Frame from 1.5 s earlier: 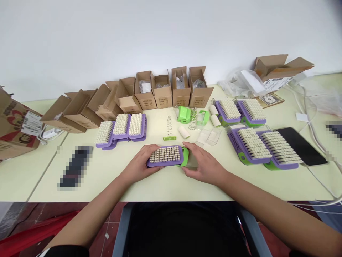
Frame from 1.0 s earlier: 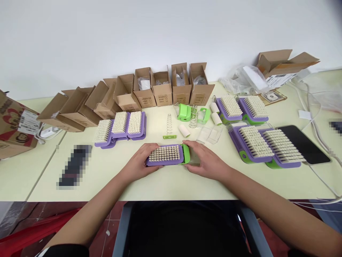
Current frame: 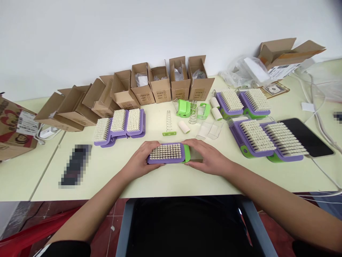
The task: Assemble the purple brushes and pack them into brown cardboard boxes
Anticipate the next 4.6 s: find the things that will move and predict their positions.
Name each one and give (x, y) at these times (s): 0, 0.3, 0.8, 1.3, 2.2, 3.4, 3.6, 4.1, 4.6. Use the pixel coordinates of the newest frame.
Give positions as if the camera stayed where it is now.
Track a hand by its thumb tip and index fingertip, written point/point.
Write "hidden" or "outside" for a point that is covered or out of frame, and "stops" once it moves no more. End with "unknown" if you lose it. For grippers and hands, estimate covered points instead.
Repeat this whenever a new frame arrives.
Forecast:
purple brush with cream bristles: (166, 153) (168, 153) (177, 150) (195, 129) (164, 138) (178, 157) stops
green plastic end cap: (187, 153) (193, 150) (201, 146) (211, 141) hidden (165, 173) stops
clear plastic cover: (215, 130) (215, 130) (215, 130) (215, 130) (215, 130) (201, 121) (197, 124) (193, 125) (190, 129)
left hand: (163, 165)/(163, 146) (165, 165)/(165, 147) (171, 165)/(167, 140) (176, 154)/(158, 121) (156, 135)/(167, 128) (174, 157)/(176, 133) (175, 160)/(178, 134) (177, 159)/(178, 133) (177, 155)/(175, 132)
right hand: (186, 164)/(180, 145) (184, 165)/(178, 142) (188, 165)/(186, 136) (208, 142)/(207, 120) (176, 164)/(179, 132) (203, 117)/(194, 112) (198, 120)/(191, 117) (195, 125)/(189, 114) (191, 129)/(194, 121)

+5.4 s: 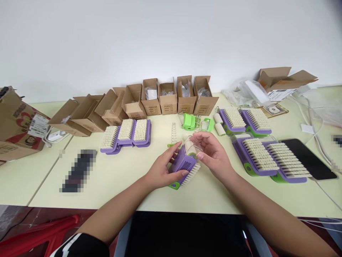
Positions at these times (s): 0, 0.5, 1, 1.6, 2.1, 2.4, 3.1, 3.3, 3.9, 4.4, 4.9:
purple brush with cream bristles: (184, 166) (184, 165) (183, 165) (181, 162) (166, 151) (165, 151) (168, 152) (169, 152) (184, 158) (234, 131) (215, 127)
green plastic end cap: (175, 186) (174, 184) (174, 183) (172, 179) (159, 167) (157, 168) (158, 167) (158, 168) (183, 181) (229, 149) hidden
clear plastic cover: (192, 146) (191, 145) (190, 146) (186, 140) (162, 128) (160, 128) (165, 131) (167, 131) (171, 135) (225, 113) hidden
green plastic end cap: (207, 125) (207, 125) (207, 125) (207, 125) (206, 124) (205, 123) (191, 129) (188, 127) hidden hidden hidden
left hand: (186, 174)/(181, 143) (185, 171)/(178, 141) (185, 171)/(180, 142) (180, 159)/(178, 140) (157, 141)/(163, 137) (156, 140)/(163, 137) (160, 140)/(169, 142) (160, 141)/(170, 143) (179, 155)/(174, 134) (221, 148)/(220, 141) (207, 145)/(202, 142)
right hand: (196, 154)/(195, 138) (193, 154)/(193, 139) (191, 156)/(190, 140) (201, 140)/(194, 132) (205, 119)/(208, 113) (201, 121)/(203, 114) (194, 121)/(194, 120) (187, 122)/(190, 120) (185, 178)/(193, 146) (227, 140)/(241, 121) (212, 134)/(222, 120)

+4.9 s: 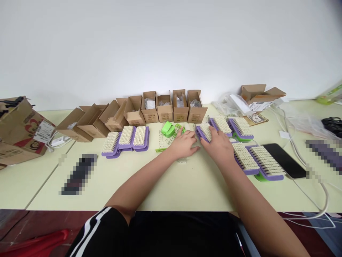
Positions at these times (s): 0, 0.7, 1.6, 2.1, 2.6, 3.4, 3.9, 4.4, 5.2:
purple brush with cream bristles: (141, 137) (141, 137) (143, 136) (145, 134) (166, 137) (180, 149) (157, 140) (155, 142) (166, 148)
left hand: (199, 148)/(196, 146) (197, 143)/(196, 142) (152, 140)/(145, 132) (148, 138)/(143, 128) (164, 148)/(164, 137) (180, 163)/(172, 136) (158, 147)/(159, 137) (142, 134)/(162, 137) (157, 139)/(167, 140)
right hand: (203, 138)/(211, 127) (198, 136)/(208, 125) (203, 139)/(198, 137) (201, 139)/(196, 139) (193, 146)/(192, 134) (199, 148)/(199, 123) (190, 124)/(193, 123) (185, 126)/(191, 127) (194, 136)/(195, 134)

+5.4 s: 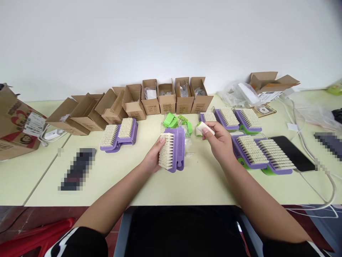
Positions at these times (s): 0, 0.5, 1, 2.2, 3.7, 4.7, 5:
purple brush with cream bristles: (172, 150) (179, 152) (181, 155) (179, 161) (177, 160) (180, 160) (182, 161)
cream roller with green ends: (205, 129) (198, 137) (193, 142) (191, 135) (188, 141) (190, 142) (193, 145)
left hand: (165, 138)/(173, 134) (181, 159)/(176, 135) (184, 165)/(181, 138) (183, 158)/(180, 147) (181, 154)/(182, 139) (183, 158)/(182, 140) (186, 167)/(185, 142)
right hand: (203, 130)/(202, 129) (194, 140)/(195, 133) (189, 143)/(186, 139) (195, 134)/(190, 134) (189, 140)/(185, 135) (191, 142)/(186, 136) (195, 147)/(189, 138)

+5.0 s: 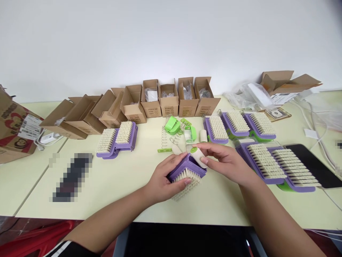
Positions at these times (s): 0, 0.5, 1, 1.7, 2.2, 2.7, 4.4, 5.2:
purple brush with cream bristles: (186, 176) (185, 172) (186, 175) (188, 178) (187, 183) (183, 187) (168, 165) (138, 138)
cream roller with green ends: (199, 156) (199, 156) (200, 162) (196, 161) (193, 159) (189, 160) (168, 135) hidden
left hand: (190, 183)/(189, 153) (193, 189)/(190, 152) (193, 191)/(189, 155) (188, 177)/(187, 157) (185, 167)/(186, 166) (182, 163)/(183, 168) (160, 137)/(174, 148) (122, 140)/(123, 132)
right hand: (202, 160)/(194, 148) (199, 163)/(190, 148) (202, 172)/(190, 155) (196, 171)/(186, 152) (193, 166)/(185, 153) (189, 161)/(181, 155) (204, 154)/(197, 137) (165, 152)/(162, 147)

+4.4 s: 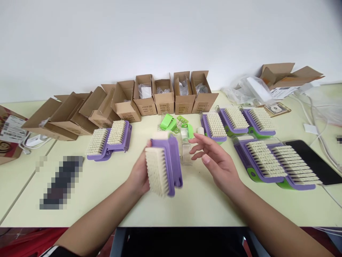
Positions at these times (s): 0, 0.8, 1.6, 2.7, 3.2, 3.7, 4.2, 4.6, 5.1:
purple brush with cream bristles: (163, 167) (130, 138) (152, 174) (175, 181) stops
cream roller with green ends: (161, 136) hidden (128, 173) hidden hidden hidden hidden hidden hidden
green plastic end cap: (187, 132) (187, 132) (187, 132) (187, 132) (193, 130) (206, 132) (209, 139) stops
flat green plastic plate: hidden (162, 150) (195, 140) (154, 139) (156, 145) (159, 145) (162, 149) stops
metal coil spring: hidden hidden hidden (182, 124) (183, 124) (186, 133) (188, 141) stops
left hand: (153, 138)/(169, 149) (111, 141)/(113, 132) (134, 177)/(129, 161) (156, 130)/(162, 129) (157, 135)/(164, 134) (163, 137)/(168, 135) (167, 139)/(173, 140) stops
right hand: (201, 156)/(194, 137) (160, 152)/(157, 147) (197, 142)/(194, 140) (199, 129)/(190, 117) (194, 138)/(190, 124) (206, 143)/(203, 120) (208, 151)/(205, 126) (210, 154)/(206, 127) (210, 153)/(205, 127)

